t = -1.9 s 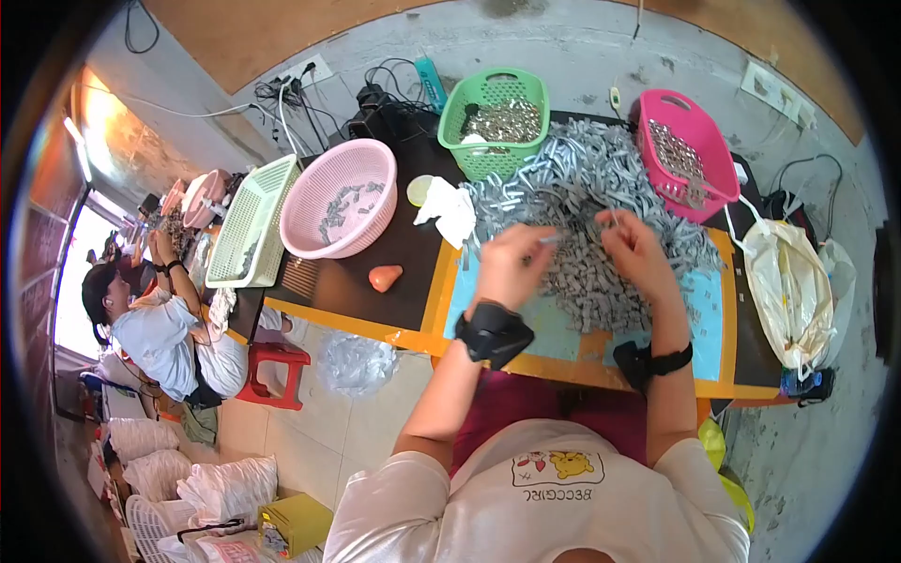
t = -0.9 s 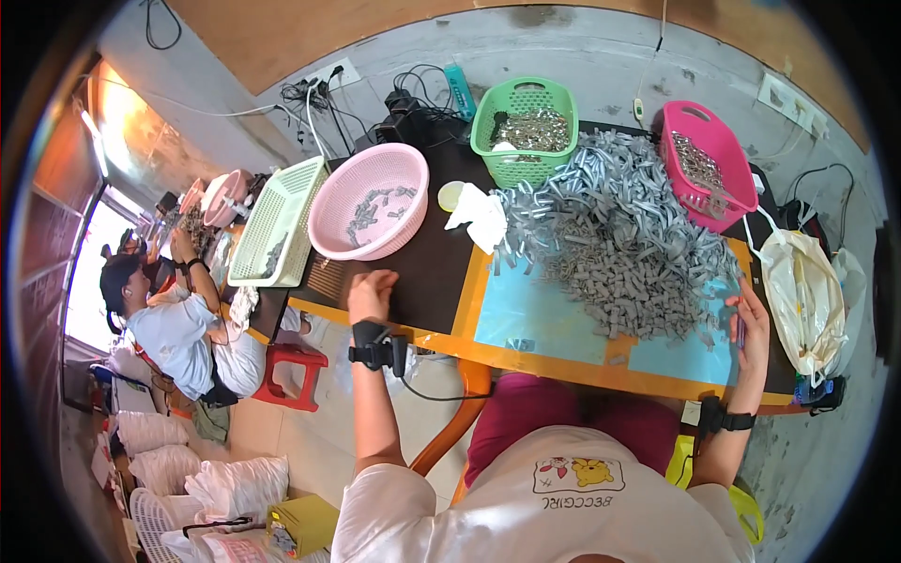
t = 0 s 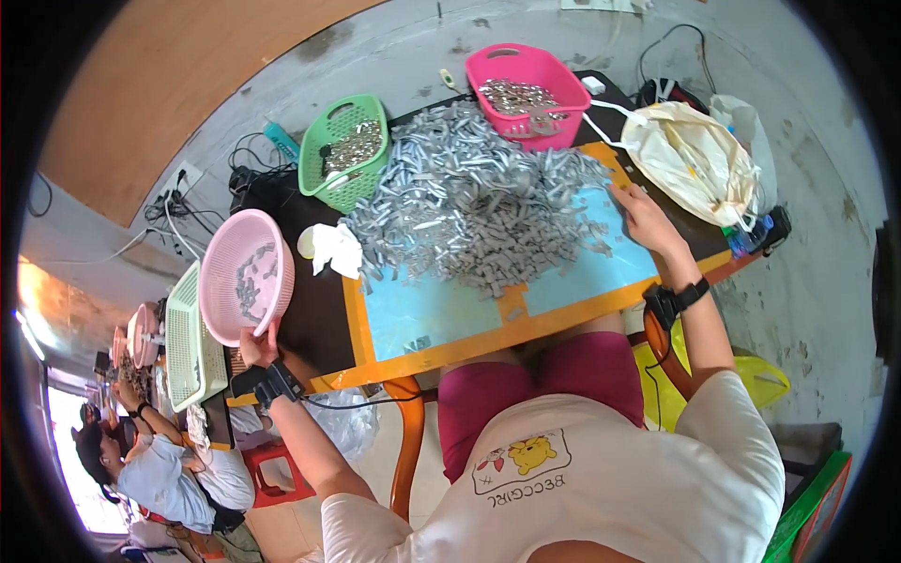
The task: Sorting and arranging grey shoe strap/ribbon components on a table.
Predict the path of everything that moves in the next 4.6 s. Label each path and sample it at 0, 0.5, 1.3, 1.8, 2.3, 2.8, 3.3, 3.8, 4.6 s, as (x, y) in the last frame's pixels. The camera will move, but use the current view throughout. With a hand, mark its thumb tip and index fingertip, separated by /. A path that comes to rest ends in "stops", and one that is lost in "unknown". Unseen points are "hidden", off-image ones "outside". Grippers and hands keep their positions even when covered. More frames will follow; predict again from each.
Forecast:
round pink plastic colander: (246, 277) (457, 275) (595, 375) (542, 371) (532, 374) (539, 383) stops
left hand: (250, 325)/(259, 314) (386, 379)/(373, 340) (491, 275)/(480, 244) (533, 317)/(544, 283) (471, 305)/(457, 268) (494, 299)/(497, 282) (464, 274)/(467, 266) (491, 326)/(494, 308) (483, 324)/(491, 305)
right hand: (630, 212)/(610, 185) (664, 246)/(629, 200) (657, 341)/(639, 323) (606, 344)/(596, 315) (615, 347)/(624, 344) (582, 288)/(584, 281) (518, 330)/(510, 301) (545, 226)/(538, 214) (549, 289)/(539, 264)

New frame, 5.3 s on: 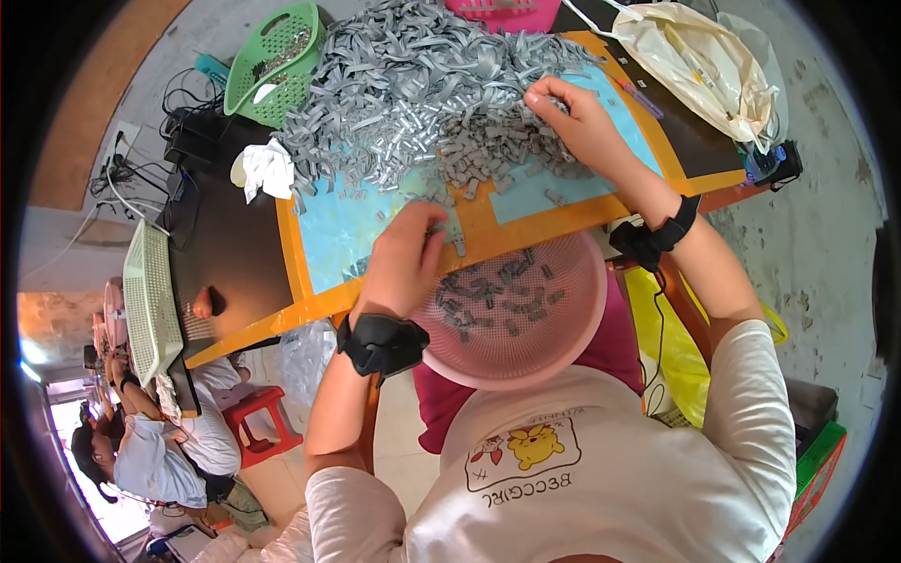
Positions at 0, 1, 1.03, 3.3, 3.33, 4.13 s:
left hand: (433, 236)/(439, 217) (455, 281)/(473, 261) (458, 281)/(473, 259) (475, 236)/(488, 209) (479, 221)/(493, 190) (505, 243)/(523, 215)
right hand: (524, 102)/(527, 105) (547, 186)/(523, 208) (547, 189)/(523, 212) (536, 214)/(524, 199) (530, 224)/(517, 211) (554, 282)/(552, 282)

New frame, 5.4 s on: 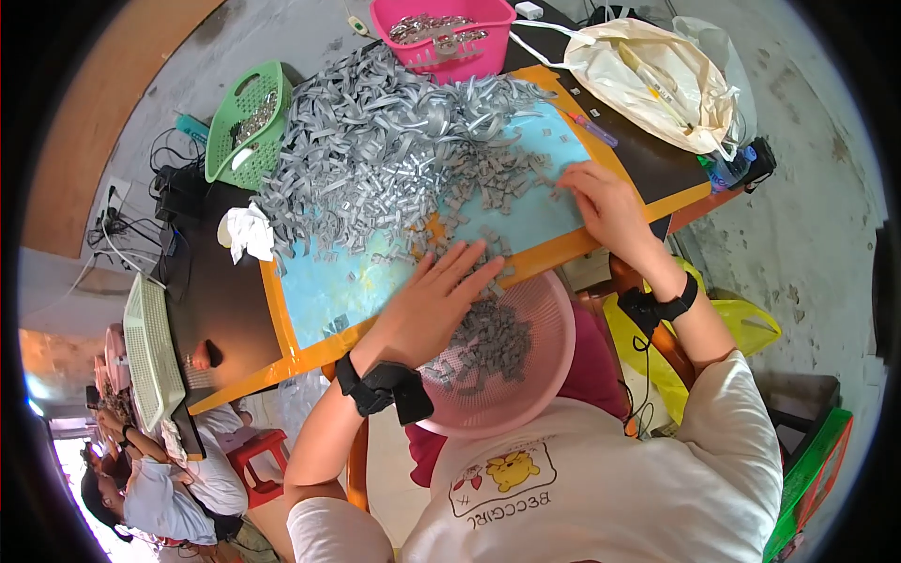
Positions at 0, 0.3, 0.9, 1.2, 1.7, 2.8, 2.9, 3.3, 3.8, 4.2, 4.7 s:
left hand: (461, 306)/(492, 261) (425, 303)/(430, 246) (419, 305)/(418, 255) (432, 308)/(429, 253) (454, 312)/(455, 249) (448, 361)/(459, 326) (448, 362)/(459, 327) (448, 360)/(459, 326) (452, 359)/(461, 325) (434, 301)/(433, 267) (425, 249)/(423, 228)
right hand: (573, 199)/(562, 193) (533, 229)/(518, 213) (496, 320)/(458, 309) (498, 283)/(476, 244) (480, 287)/(464, 238) (534, 183)/(528, 161) (546, 183)/(541, 170) (523, 195)/(518, 181) (489, 272)/(465, 251) (473, 214)/(463, 209) (524, 152)/(521, 138)

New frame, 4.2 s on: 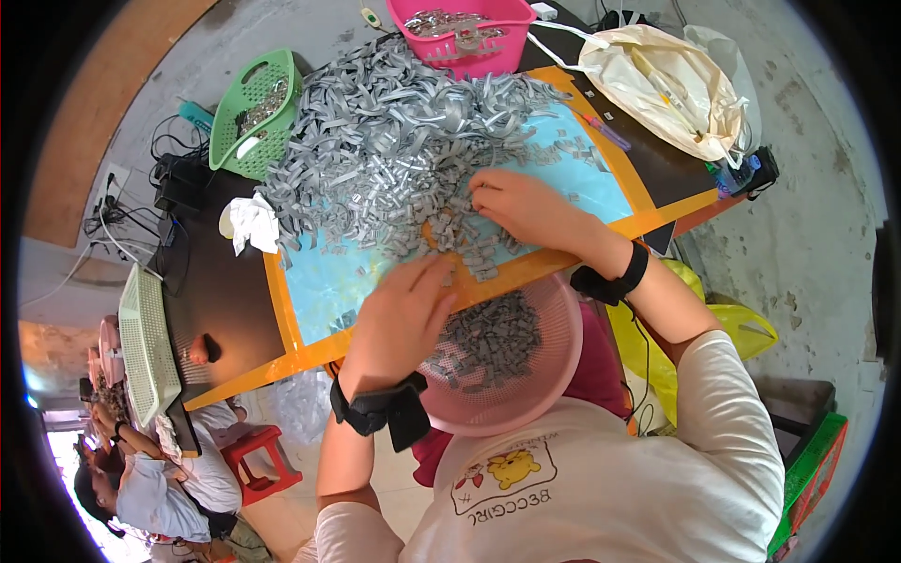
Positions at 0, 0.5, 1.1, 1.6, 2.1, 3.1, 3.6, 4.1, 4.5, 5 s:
left hand: (447, 299)/(447, 264) (438, 246)/(436, 224) (433, 261)/(426, 234) (445, 260)/(452, 232) (416, 243)/(419, 228) (446, 321)/(458, 301) (428, 283)/(418, 251) (461, 320)/(468, 293) (399, 272)/(393, 246) (419, 260)/(412, 244)
right hand: (485, 212)/(475, 207) (539, 152)/(536, 138) (498, 188)/(488, 169) (509, 190)/(507, 182) (508, 243)/(504, 228) (496, 268)/(486, 238) (489, 290)/(469, 264) (486, 261)/(470, 243) (472, 311)/(456, 302) (480, 211)/(474, 196)

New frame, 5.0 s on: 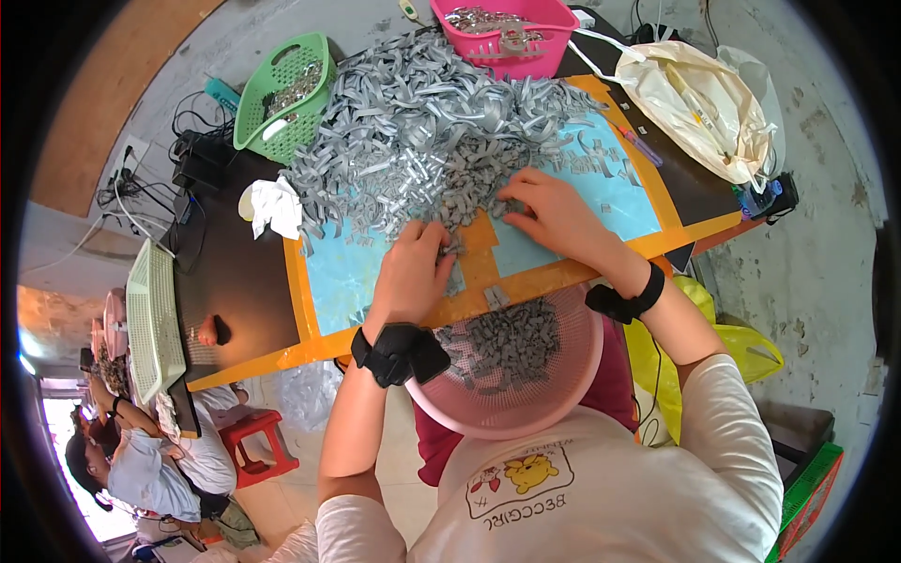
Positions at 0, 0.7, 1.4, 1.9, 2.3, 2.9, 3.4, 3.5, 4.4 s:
left hand: (447, 256)/(441, 240) (413, 274)/(426, 242) (421, 279)/(425, 243) (422, 292)/(422, 256) (431, 308)/(425, 259) (443, 300)/(453, 264) (445, 325)/(429, 277) (458, 326)/(446, 280) (428, 243)/(429, 226)
right hand: (513, 213)/(508, 198) (507, 247)/(493, 229) (505, 269)/(490, 253) (512, 297)/(499, 260) (519, 306)/(500, 261) (500, 302)/(474, 264) (499, 309)/(481, 272) (491, 309)/(472, 275) (496, 213)/(469, 196)

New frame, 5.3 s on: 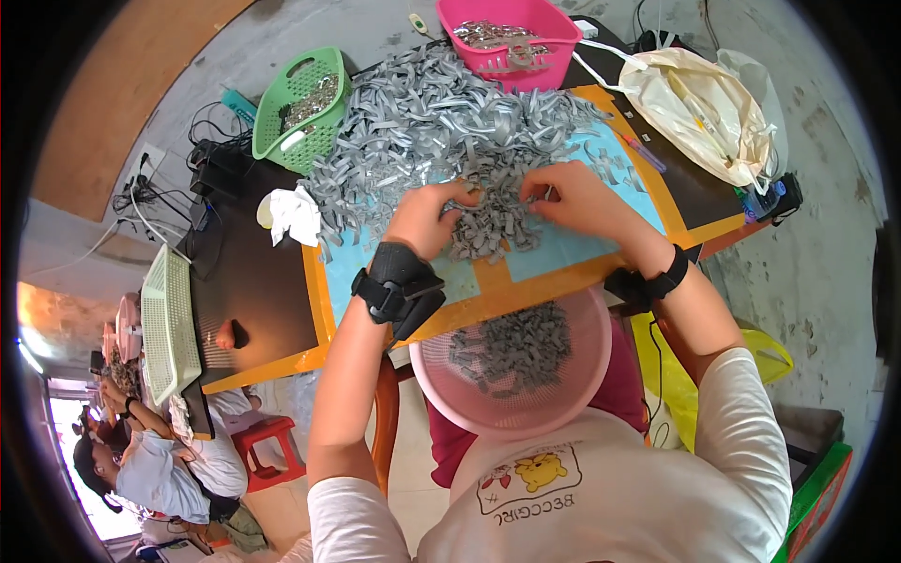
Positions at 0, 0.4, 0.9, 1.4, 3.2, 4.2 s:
left hand: (458, 220)/(467, 202) (427, 214)/(435, 201) (494, 228)/(506, 204) (456, 217)/(464, 206) (381, 222)/(390, 202) (439, 238)/(432, 229)
right hand: (536, 210)/(527, 194) (535, 196)/(533, 196) (564, 177)/(563, 186) (529, 252)/(530, 221) (574, 174)/(578, 199) (511, 226)/(524, 225)

